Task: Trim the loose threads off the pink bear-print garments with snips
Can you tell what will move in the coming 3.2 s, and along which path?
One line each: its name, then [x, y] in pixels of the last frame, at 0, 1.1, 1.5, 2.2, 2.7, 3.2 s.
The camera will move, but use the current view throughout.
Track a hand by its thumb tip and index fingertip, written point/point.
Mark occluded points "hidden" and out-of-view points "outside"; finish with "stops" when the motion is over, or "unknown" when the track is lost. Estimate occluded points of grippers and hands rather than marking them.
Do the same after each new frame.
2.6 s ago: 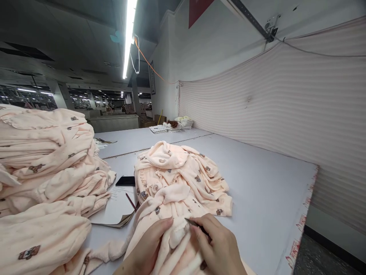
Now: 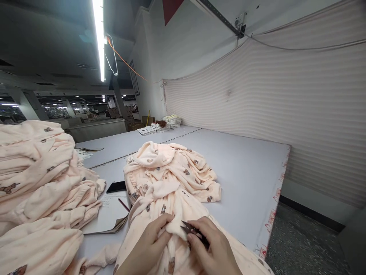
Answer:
black thread snips: [193, 231] [189, 219] [187, 220] [210, 209] [209, 211] [197, 216]
pink bear-print garment: [174, 238] [169, 236] [170, 235] [178, 239] [182, 236] [179, 226]
left hand: [172, 230]/[179, 228] [167, 222]/[172, 221] [167, 217]/[174, 218] [190, 229]/[191, 227] [156, 207]/[168, 199] [181, 208]/[184, 205]
right hand: [192, 233]/[187, 227] [188, 220]/[184, 222] [190, 224]/[185, 222] [214, 211]/[209, 211] [208, 216]/[208, 216] [194, 218]/[193, 218]

